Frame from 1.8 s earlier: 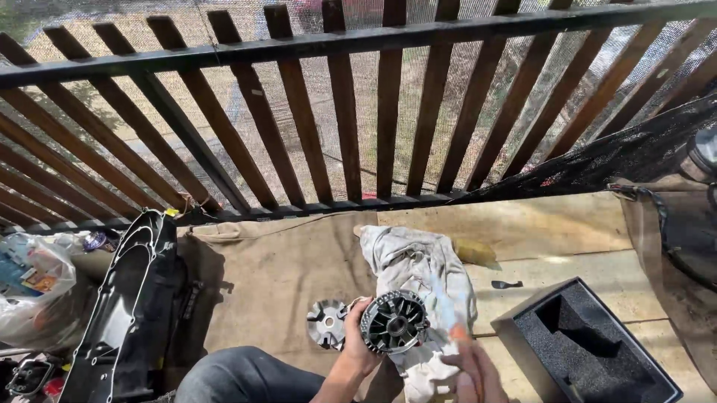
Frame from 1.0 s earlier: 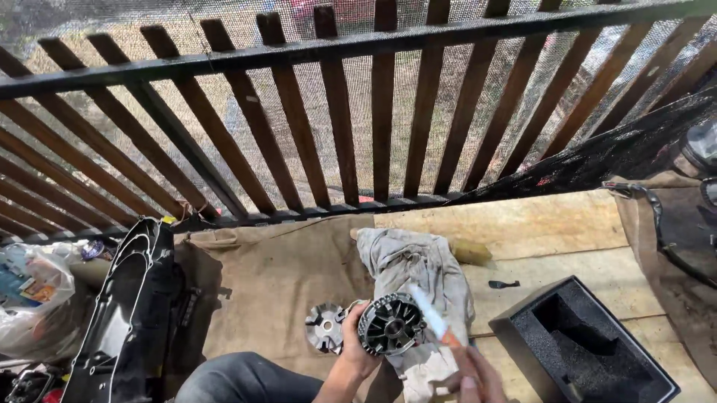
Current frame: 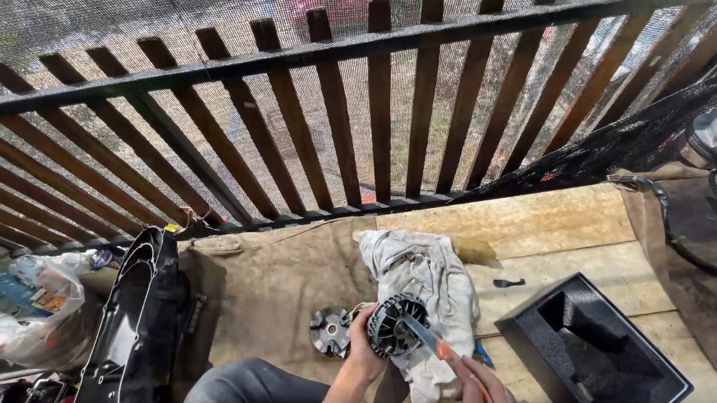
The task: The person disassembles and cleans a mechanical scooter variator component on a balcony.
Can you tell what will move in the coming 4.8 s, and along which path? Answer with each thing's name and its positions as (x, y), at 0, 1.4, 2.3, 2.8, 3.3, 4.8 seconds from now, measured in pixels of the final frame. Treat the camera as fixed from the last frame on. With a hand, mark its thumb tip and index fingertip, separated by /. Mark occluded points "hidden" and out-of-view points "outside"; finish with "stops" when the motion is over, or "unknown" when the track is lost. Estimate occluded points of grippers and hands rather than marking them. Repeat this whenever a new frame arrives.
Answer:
left hand: (371, 306)/(389, 303) (376, 303)/(400, 303) (373, 300)/(394, 298) (373, 300)/(397, 297) (371, 298)/(391, 300) (372, 296)/(403, 298)
right hand: (468, 375)/(471, 359) (457, 397)/(447, 366) (464, 381)/(456, 376) (458, 384)/(449, 366) (467, 383)/(460, 357) (464, 382)/(459, 356)

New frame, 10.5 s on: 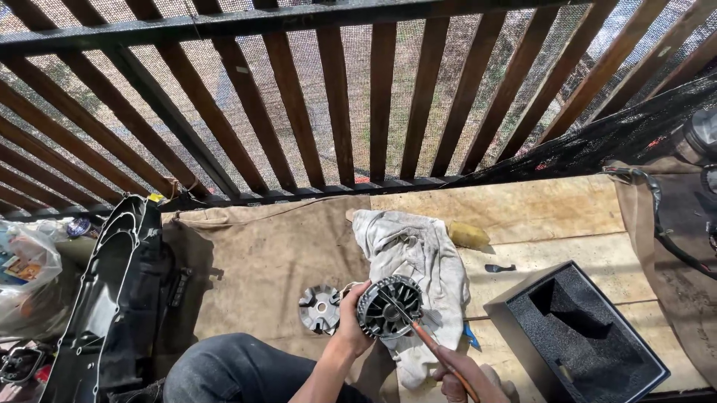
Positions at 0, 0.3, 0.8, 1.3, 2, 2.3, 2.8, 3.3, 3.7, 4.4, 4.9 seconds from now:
black finned variator pulley: (389, 308) (394, 310) (391, 309) (391, 309) (395, 315) (396, 319) (398, 320) (396, 315) stops
left hand: (365, 280)/(391, 285) (371, 282)/(401, 290) (370, 283)/(395, 290) (370, 282)/(397, 289) (371, 287)/(398, 294) (374, 288)/(401, 296) (378, 290)/(398, 294) (376, 288)/(398, 292) (376, 287)/(400, 292) (373, 285)/(403, 295) (373, 285)/(405, 295)
right hand: (448, 382)/(440, 352) (444, 373)/(442, 346) (450, 371)/(444, 347) (446, 376)/(438, 349) (450, 369)/(446, 346) (445, 374)/(440, 352) (449, 367)/(447, 348) (456, 366)/(454, 345) stops

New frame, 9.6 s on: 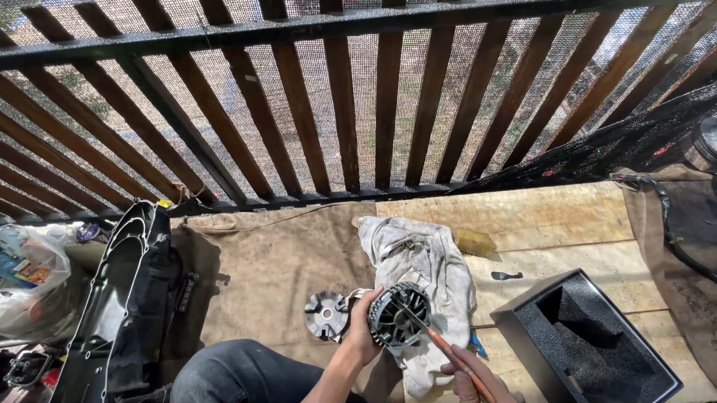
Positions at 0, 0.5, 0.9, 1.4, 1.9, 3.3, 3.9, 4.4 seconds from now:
orange-handled knife: (438, 340) (439, 338) (440, 342) (439, 340) (445, 334) (453, 321) (456, 331) (445, 338)
left hand: (379, 288)/(410, 296) (378, 289)/(403, 296) (379, 289)/(409, 297) (379, 287)/(406, 294) (381, 285)/(409, 294) (379, 282)/(407, 284) (385, 283)/(412, 293) (396, 287)/(418, 299)
right hand: (461, 370)/(459, 348) (464, 370)/(462, 347) (461, 371)/(459, 349) (465, 367)/(464, 345) (467, 364)/(465, 342) (479, 344)/(474, 326) (475, 352)/(475, 338) (454, 358)/(454, 342)

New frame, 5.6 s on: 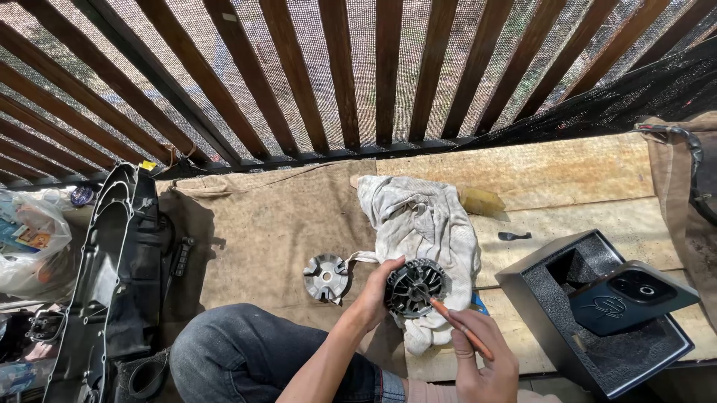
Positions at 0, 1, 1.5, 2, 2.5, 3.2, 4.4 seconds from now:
left hand: (399, 257)/(419, 270) (400, 255)/(423, 270) (401, 255)/(422, 270) (399, 254)/(417, 266) (404, 258)/(414, 262) (404, 259)/(409, 253) (406, 262)/(411, 255)

